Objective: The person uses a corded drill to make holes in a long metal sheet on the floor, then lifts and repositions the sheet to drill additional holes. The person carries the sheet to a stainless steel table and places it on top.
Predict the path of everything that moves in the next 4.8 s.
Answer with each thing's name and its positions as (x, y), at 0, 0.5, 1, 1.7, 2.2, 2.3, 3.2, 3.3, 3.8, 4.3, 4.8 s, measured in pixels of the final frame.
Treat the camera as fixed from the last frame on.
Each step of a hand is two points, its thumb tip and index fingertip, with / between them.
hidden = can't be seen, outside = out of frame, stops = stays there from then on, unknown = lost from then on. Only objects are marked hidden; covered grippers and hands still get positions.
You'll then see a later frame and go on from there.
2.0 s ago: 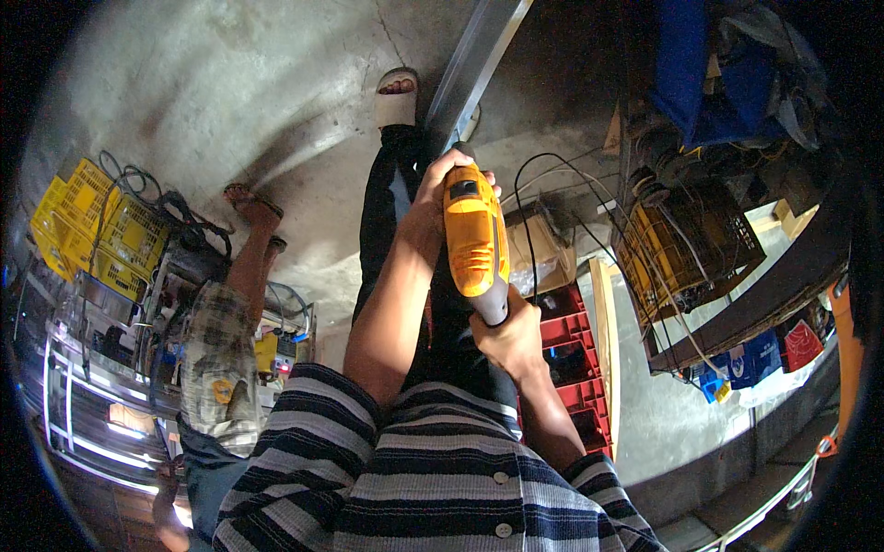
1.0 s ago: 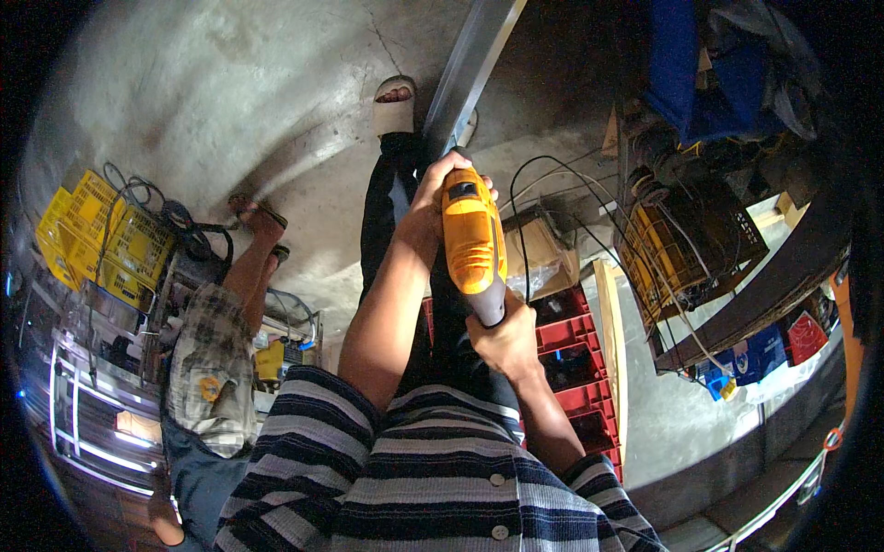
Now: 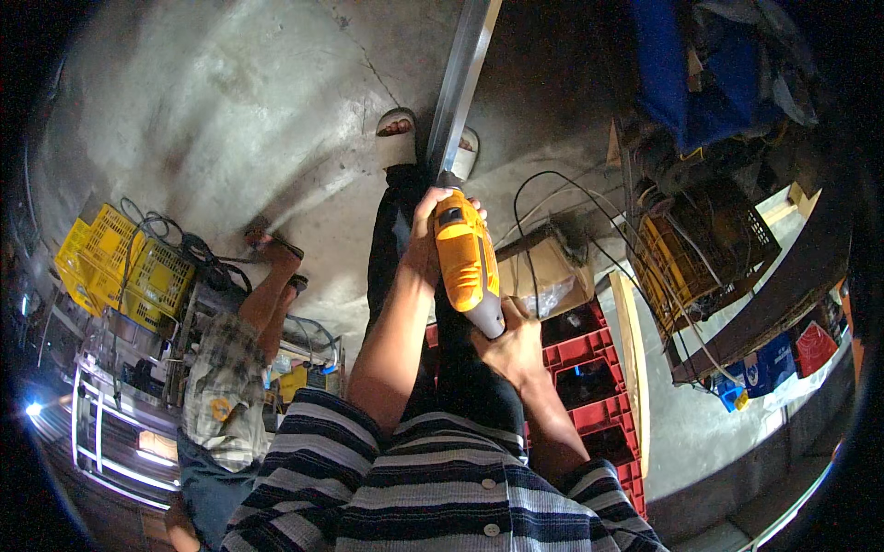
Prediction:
yellow corded drill: (466, 257) (480, 253) (468, 254) (457, 259) (443, 262) (453, 262) (466, 264) (478, 261) (500, 257) (626, 333) (608, 458)
long metal sheet with folded edges: (457, 97) (457, 97) (457, 97) (457, 97) (457, 97) (457, 97) (457, 97) (457, 97) (464, 107) (444, 79) (375, 84)
left hand: (448, 188)/(469, 201) (461, 188)/(474, 199) (449, 186)/(469, 196) (439, 189)/(458, 199) (427, 193)/(457, 210) (435, 192)/(459, 208) (449, 190)/(463, 203) (455, 188)/(466, 203) (456, 219)/(426, 201) (433, 179)/(425, 178) (387, 209)/(380, 205)
right hand: (480, 330)/(494, 303) (493, 330)/(499, 316) (489, 331)/(497, 315) (472, 337)/(480, 318) (457, 341)/(474, 308) (457, 339)/(471, 306) (462, 336)/(471, 322) (470, 334)/(476, 326) (508, 339)/(511, 326) (604, 408)/(624, 387) (562, 454)/(565, 444)

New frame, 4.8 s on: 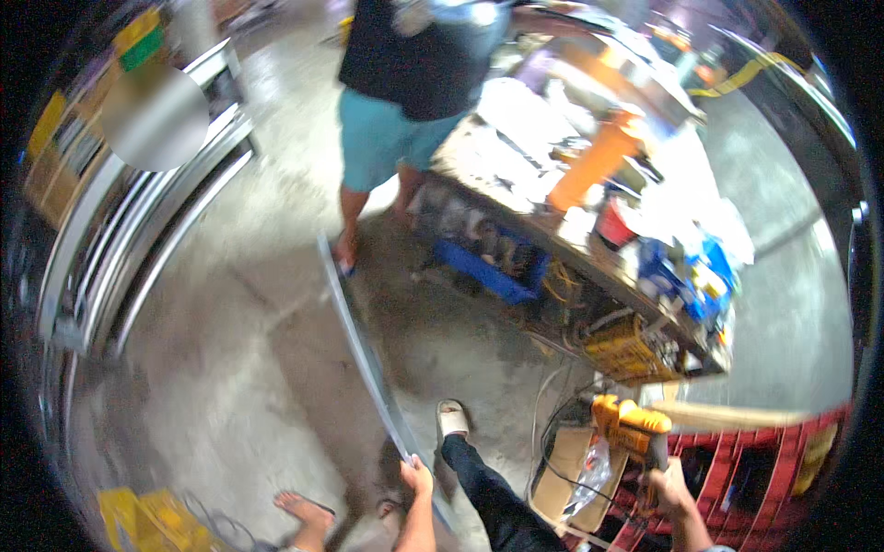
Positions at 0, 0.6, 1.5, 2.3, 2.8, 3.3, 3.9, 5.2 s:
yellow corded drill: (631, 422) (747, 257) (669, 203) (657, 196) (657, 196) hidden hidden hidden
long metal sheet with folded edges: (373, 384) (289, 382) (257, 300) (130, 205) (138, 39) outside outside outside
left hand: (414, 455)/(410, 458) (337, 437)/(329, 444) (291, 366)/(294, 380) (125, 231)/(132, 243) (117, 40)/(119, 49) outside outside outside
right hand: (645, 481)/(644, 477) (722, 294)/(722, 291) (654, 219)/(647, 210) (695, 267)/(699, 266) (377, 344)/(389, 356) outside outside outside

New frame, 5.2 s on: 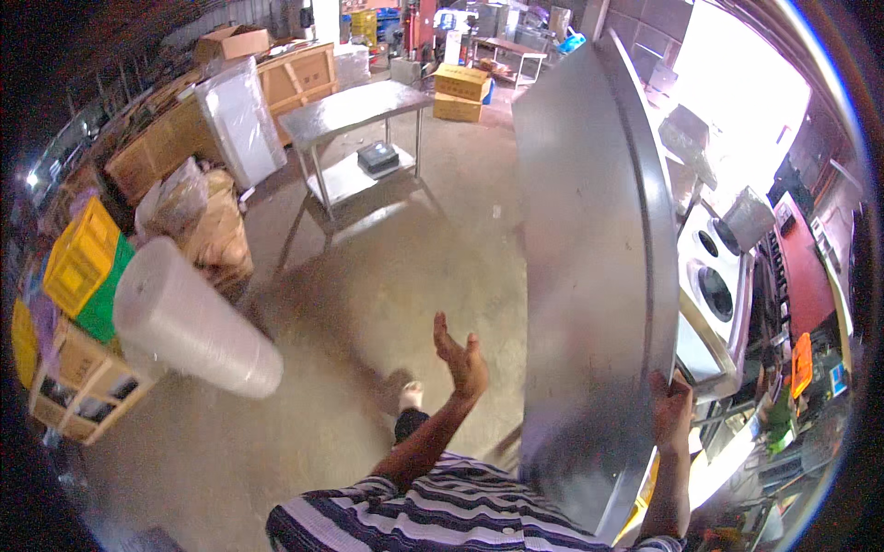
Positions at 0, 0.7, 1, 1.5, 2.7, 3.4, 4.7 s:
long metal sheet with folded edges: (597, 283) (542, 112) (541, 91) (538, 68) (546, 68) (560, 62) (555, 48)
left hand: (482, 334)/(448, 318) (530, 137)/(522, 132) (530, 100)/(527, 106) (526, 85)/(523, 84) (515, 66)/(513, 68) (520, 70)/(518, 73) (543, 46)/(541, 48)
right hand: (656, 372)/(646, 382) (558, 142)/(561, 152) (554, 105)/(557, 113) (545, 79)/(547, 83) (545, 72)/(546, 74) (557, 67)/(557, 68) (560, 51)/(561, 52)

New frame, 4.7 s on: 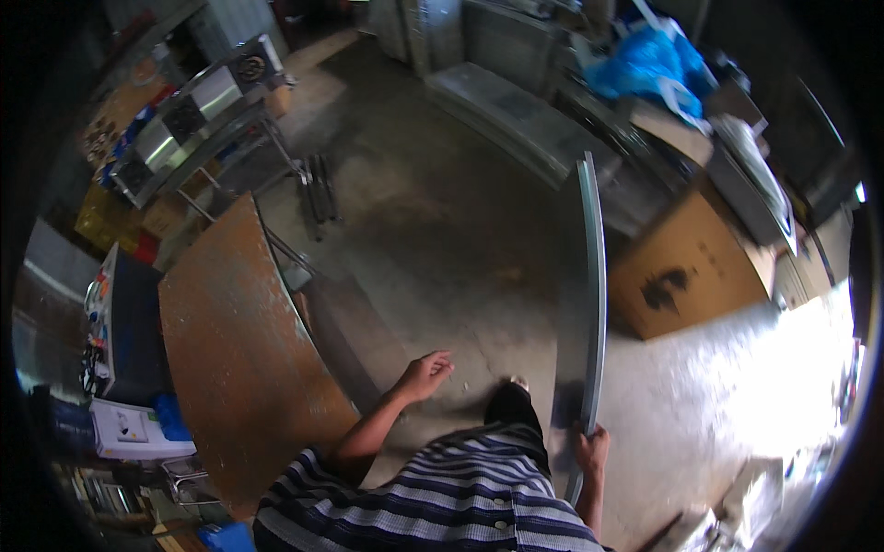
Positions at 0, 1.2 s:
long metal sheet with folded edges: (580, 317) (368, 39)
left hand: (452, 368)/(448, 356) (369, 38)/(373, 18)
right hand: (578, 426)/(580, 433) (398, 53)/(405, 54)

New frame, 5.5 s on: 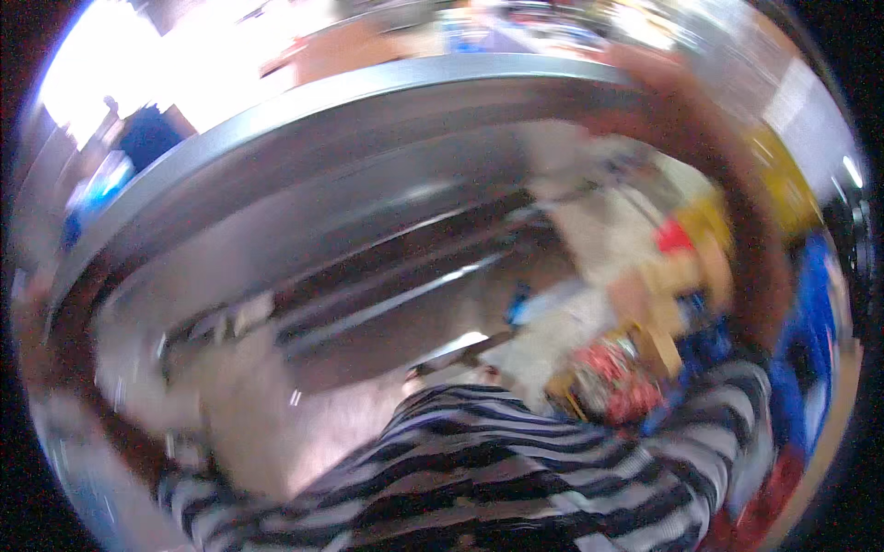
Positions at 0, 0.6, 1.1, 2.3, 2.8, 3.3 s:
long metal sheet with folded edges: (331, 159) (268, 256) (260, 272) (337, 248) (471, 216) (459, 224)
right hand: (589, 124)/(570, 66) (565, 157)/(566, 116) (549, 167)/(557, 139) (525, 174)/(521, 168) (495, 220)/(494, 214) (487, 235)/(489, 230)

